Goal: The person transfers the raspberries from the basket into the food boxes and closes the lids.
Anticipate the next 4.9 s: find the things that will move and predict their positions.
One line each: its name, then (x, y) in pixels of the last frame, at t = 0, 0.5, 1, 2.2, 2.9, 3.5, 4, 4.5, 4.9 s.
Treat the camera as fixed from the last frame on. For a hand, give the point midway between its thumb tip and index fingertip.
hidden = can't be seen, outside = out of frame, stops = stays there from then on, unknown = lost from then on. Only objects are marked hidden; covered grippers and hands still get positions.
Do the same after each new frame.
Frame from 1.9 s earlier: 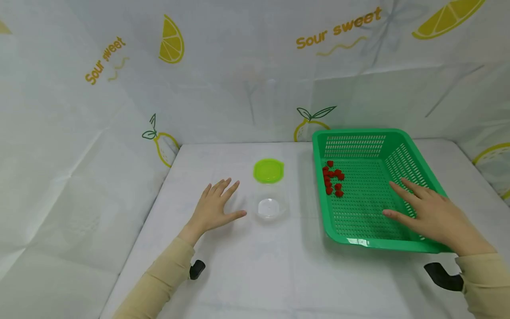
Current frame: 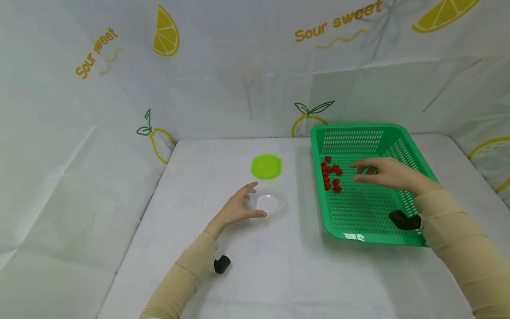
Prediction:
right hand: (358, 174) (349, 179) (346, 179) (344, 189) (345, 191) (344, 190) (346, 188) (348, 182) (347, 179)

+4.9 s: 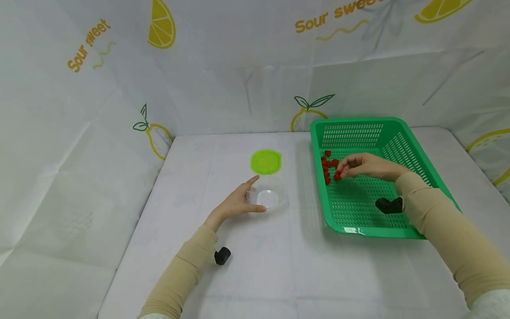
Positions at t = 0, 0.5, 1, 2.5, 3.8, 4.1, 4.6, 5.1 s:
red raspberry: (338, 174) (328, 170) (315, 166) (261, 180) (262, 189) (262, 194) stops
right hand: (347, 174) (338, 170) (323, 166) (268, 179) (269, 190) (268, 190) (267, 189) (271, 181)

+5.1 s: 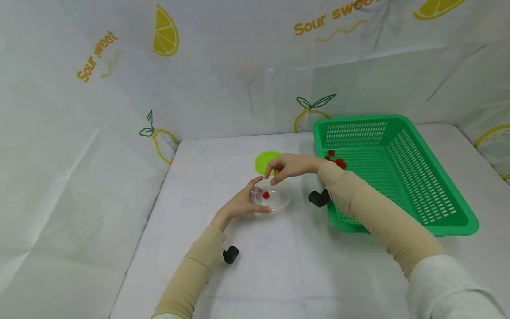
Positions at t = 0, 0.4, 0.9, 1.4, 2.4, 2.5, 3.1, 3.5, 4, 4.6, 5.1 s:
red raspberry: (341, 176) (341, 176) (341, 176) (341, 176) (341, 176) (341, 176) (342, 177) (344, 175) (344, 166) (330, 158) (311, 157)
right hand: (275, 182) (290, 164) (320, 151) (342, 159) (349, 175) (350, 175) (351, 178) (353, 176) (353, 168) (339, 159) (322, 158)

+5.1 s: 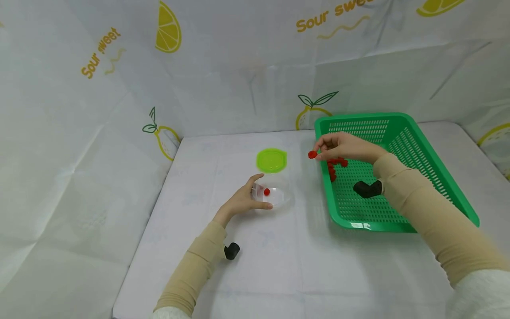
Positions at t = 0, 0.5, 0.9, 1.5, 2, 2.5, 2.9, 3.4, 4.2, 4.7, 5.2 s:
red raspberry: (312, 154) (284, 161) (271, 166) (267, 178) (271, 184) stops
right hand: (323, 156) (295, 162) (280, 167) (276, 178) (279, 185) (278, 185) (278, 184) (276, 182) (292, 157) (319, 147) (337, 153)

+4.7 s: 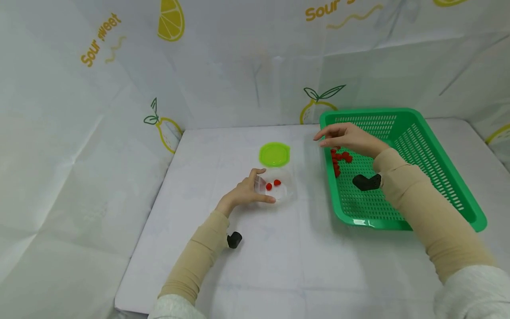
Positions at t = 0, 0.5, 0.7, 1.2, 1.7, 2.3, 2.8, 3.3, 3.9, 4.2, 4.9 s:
red raspberry: (337, 174) (337, 174) (337, 174) (337, 174) (337, 174) (337, 174) (338, 177) (340, 180) (347, 174) (349, 165) (322, 155)
right hand: (325, 142) (343, 149) (344, 154) (345, 169) (346, 173) (345, 175) (344, 177) (348, 180) (354, 175) (356, 166) (329, 156)

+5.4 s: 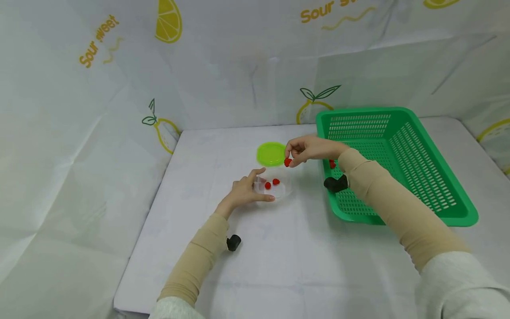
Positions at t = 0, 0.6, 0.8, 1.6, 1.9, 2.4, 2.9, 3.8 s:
red raspberry: (288, 162) (278, 170) (279, 175) (277, 194) stops
right hand: (294, 161) (285, 171) (286, 175) (288, 179) (288, 180) (287, 179) (285, 170) (323, 146)

